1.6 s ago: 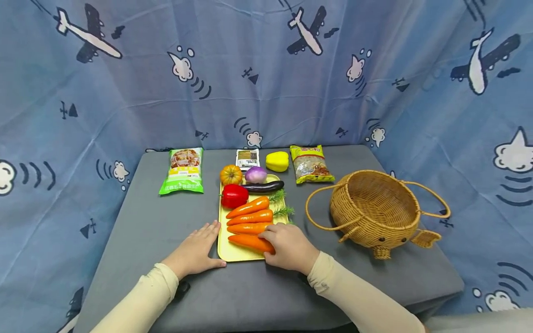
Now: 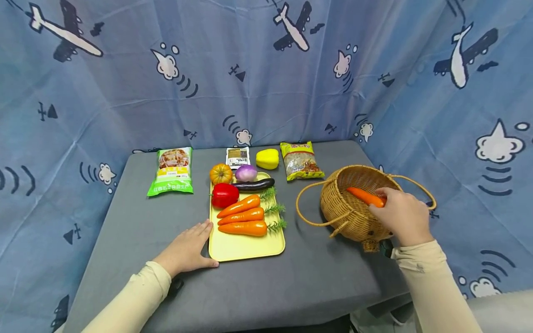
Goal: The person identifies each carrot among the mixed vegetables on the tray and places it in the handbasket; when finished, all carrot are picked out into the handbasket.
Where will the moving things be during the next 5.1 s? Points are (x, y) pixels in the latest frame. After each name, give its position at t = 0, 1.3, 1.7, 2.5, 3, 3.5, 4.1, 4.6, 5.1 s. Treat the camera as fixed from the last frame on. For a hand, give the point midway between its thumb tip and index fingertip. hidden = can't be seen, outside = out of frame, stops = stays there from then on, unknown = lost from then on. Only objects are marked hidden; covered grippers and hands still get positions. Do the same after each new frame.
orange carrot with green leaves: (367, 197) (365, 216) stops
orange carrot with green leaves: (245, 228) (245, 228) (245, 228) (245, 228) (242, 233) (248, 235) (295, 208) (347, 187) (366, 193)
right hand: (381, 199) (367, 182) (337, 189) (263, 227) (261, 235) (266, 238) (312, 213) (363, 194) (385, 198)

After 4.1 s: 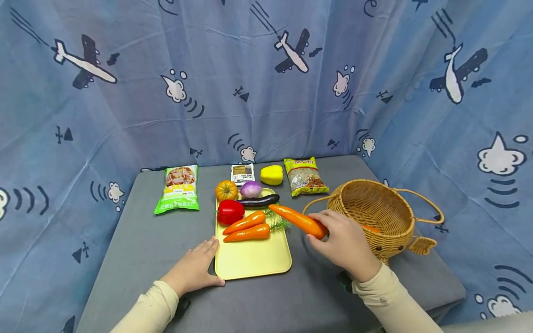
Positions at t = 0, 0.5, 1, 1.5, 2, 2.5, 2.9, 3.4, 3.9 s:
orange carrot with green leaves: (300, 221) (351, 200) (370, 205) (369, 219) (371, 221) (368, 223) (369, 225) stops
right hand: (317, 226) (367, 206) (390, 210) (378, 219) (376, 224) (373, 215) (357, 193) (317, 192) (273, 219)

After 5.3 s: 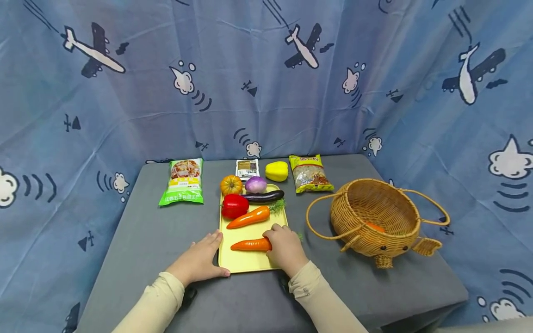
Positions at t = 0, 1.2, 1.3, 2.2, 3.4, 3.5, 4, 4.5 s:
orange carrot with green leaves: (253, 245) (356, 207) (369, 208) (382, 224) (386, 227) stops
right hand: (275, 244) (374, 211) (388, 211) (387, 223) (341, 185) (327, 186) (272, 209) (260, 220)

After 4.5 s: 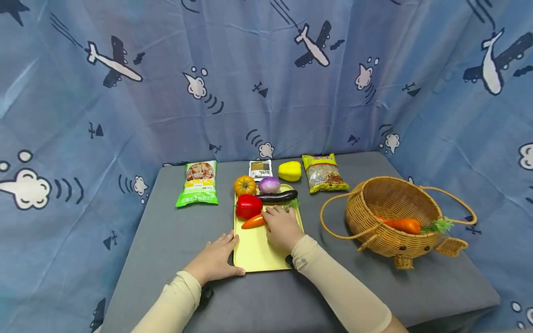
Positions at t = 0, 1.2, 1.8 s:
orange carrot with green leaves: (261, 219) (289, 211) (377, 197)
right hand: (273, 220) (304, 213) (387, 199)

